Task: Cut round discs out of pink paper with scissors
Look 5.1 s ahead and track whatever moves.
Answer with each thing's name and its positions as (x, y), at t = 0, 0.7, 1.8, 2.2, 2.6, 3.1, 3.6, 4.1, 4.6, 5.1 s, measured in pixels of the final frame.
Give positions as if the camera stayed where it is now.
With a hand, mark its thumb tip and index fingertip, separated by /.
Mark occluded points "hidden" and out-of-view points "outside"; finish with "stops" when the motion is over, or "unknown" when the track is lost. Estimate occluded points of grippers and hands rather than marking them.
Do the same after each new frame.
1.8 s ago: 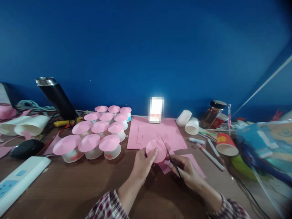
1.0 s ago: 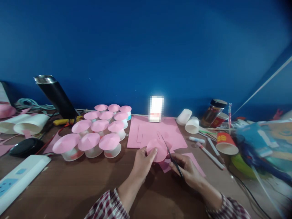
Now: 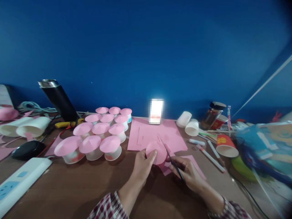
pink paper offcut: hidden (169, 154) (170, 156) (169, 156) (168, 161) (166, 167) (164, 167) (163, 167) stops
right hand: (168, 168)/(165, 163) (168, 169)/(167, 168) (168, 168)/(166, 166) (168, 168)/(168, 169) (169, 167)/(169, 170) (169, 168)/(167, 170) (169, 168)/(165, 166) stops

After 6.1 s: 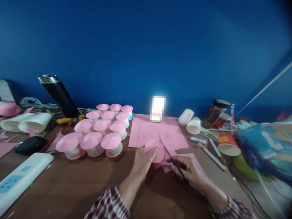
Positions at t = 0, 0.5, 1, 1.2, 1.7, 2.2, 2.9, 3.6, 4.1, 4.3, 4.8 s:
pink paper disc: (155, 151) (154, 151) (154, 151) (154, 151) (151, 147) (148, 145) (146, 149) (119, 171) (114, 179) stops
black-handled scissors: (172, 159) (172, 159) (172, 160) (172, 160) (180, 152) (177, 158) (164, 193) (188, 156) (185, 157) (187, 155) (172, 171)
pink paper offcut: (162, 164) (161, 163) (161, 164) (161, 164) (161, 152) stops
left hand: (158, 147)/(158, 146) (158, 147)/(158, 146) (158, 147)/(158, 146) (158, 147)/(158, 146) (152, 142)/(152, 144) (151, 143)/(148, 144) (148, 147)/(148, 144) (119, 177)/(120, 162) (137, 188)/(134, 185) (174, 186)/(170, 175) (162, 169)/(166, 166)
right hand: (169, 166)/(166, 163) (170, 167)/(167, 163) (170, 165)/(167, 163) (169, 166)/(167, 163) (174, 155)/(171, 148) (171, 165)/(174, 155) (171, 190)/(161, 179) (182, 153)/(187, 155) (182, 152)/(186, 152) (185, 150)/(189, 154) (174, 173)/(179, 174)

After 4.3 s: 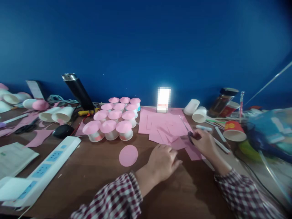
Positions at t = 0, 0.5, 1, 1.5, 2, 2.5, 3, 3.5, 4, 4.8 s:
black-handled scissors: (189, 134) (176, 146) (175, 152) stops
pink paper offcut: (166, 133) (166, 133) (166, 133) (172, 129) (172, 125) (173, 126) (171, 146) (171, 158) (169, 156) (164, 140)
left hand: (178, 162)/(175, 154) (168, 147)/(171, 146) (175, 154)/(174, 151) (171, 152)/(166, 149) (171, 152)/(166, 149) (171, 153)/(166, 148) (168, 147)/(167, 143) (169, 151)/(171, 151) (167, 150)/(173, 145) (158, 135)/(158, 133)
right hand: (188, 136)/(193, 138) (178, 154)/(182, 154) (178, 145)/(178, 146) (177, 135)/(177, 138) (173, 125)/(173, 125) (175, 123)/(176, 125) (175, 143)/(172, 144) (174, 127)/(173, 129) (179, 122)/(179, 123) (169, 140)/(171, 144)

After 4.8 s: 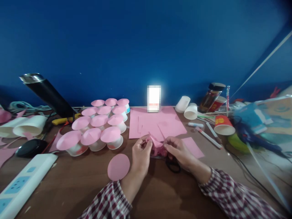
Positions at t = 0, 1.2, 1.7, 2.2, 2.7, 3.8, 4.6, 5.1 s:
left hand: (152, 139)/(151, 137) (163, 147)/(160, 139) (162, 145)/(162, 143) (160, 143)/(164, 142) (162, 144)/(167, 141) (164, 147)/(169, 147) (164, 148)/(169, 150) (164, 148)/(169, 151)
right hand: (163, 144)/(165, 147) (164, 144)/(163, 144) (166, 146)/(161, 145) (162, 151)/(156, 145) (165, 146)/(158, 143) (204, 117)/(203, 127) (189, 124)/(188, 138) (208, 173)/(199, 171)

